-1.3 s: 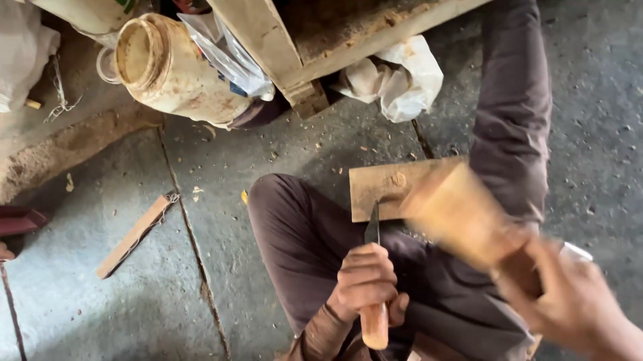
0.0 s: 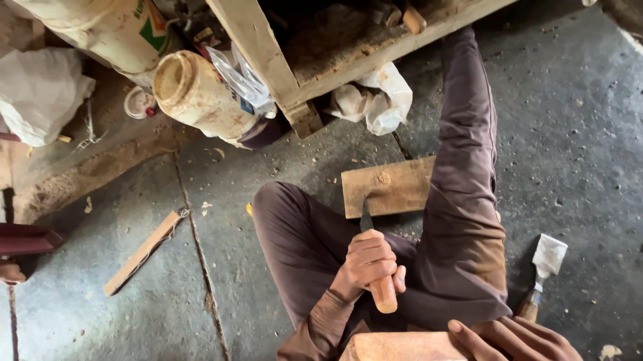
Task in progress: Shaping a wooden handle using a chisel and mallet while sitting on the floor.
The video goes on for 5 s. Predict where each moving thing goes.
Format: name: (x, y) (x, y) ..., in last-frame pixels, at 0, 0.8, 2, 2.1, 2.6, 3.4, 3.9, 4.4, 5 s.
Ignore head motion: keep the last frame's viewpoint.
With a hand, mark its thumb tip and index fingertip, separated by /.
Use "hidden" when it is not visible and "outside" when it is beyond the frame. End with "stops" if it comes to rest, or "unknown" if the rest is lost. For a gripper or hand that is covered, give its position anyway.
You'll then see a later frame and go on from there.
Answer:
wooden-handled chisel: (376, 263) (384, 238) (373, 256) (372, 257) (366, 258) (369, 258) (364, 265) (361, 270) (363, 261)
wooden block mallet: (417, 348) (420, 283) (413, 304) (416, 320) (418, 307) (426, 303) (416, 299) (425, 347) (423, 337)
left hand: (405, 264)/(390, 270) (410, 232)/(397, 234) (399, 252)/(386, 256) (397, 254)/(383, 258) (395, 259)/(383, 264) (393, 256)/(382, 263) (392, 264)/(378, 270) (384, 271)/(372, 273) (384, 265)/(373, 266)
right hand: (473, 357)/(456, 319) (483, 301)/(466, 258) (464, 321)/(450, 287) (466, 323)/(454, 295) (470, 313)/(454, 294) (474, 314)/(460, 294) (473, 326)/(460, 318) (483, 323)/(461, 312) (484, 321)/(462, 300)

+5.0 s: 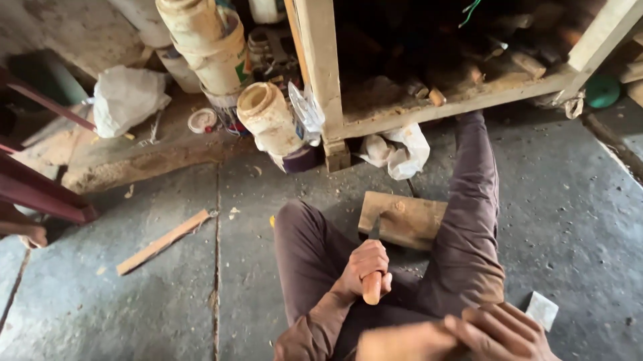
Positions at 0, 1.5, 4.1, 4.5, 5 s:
wooden-handled chisel: (373, 267) (379, 207) (403, 159) (399, 159) (393, 157)
wooden block mallet: (422, 343) (488, 221) (505, 132) (452, 137) (436, 134)
left hand: (391, 273)/(382, 271) (371, 212)/(372, 206) (420, 156)/(416, 163) (414, 154)/(411, 156) (406, 151)/(402, 154)
right hand: (478, 334)/(458, 306) (480, 256)/(492, 256) (503, 161)/(508, 162) (497, 159)/(480, 137) (482, 155)/(461, 131)

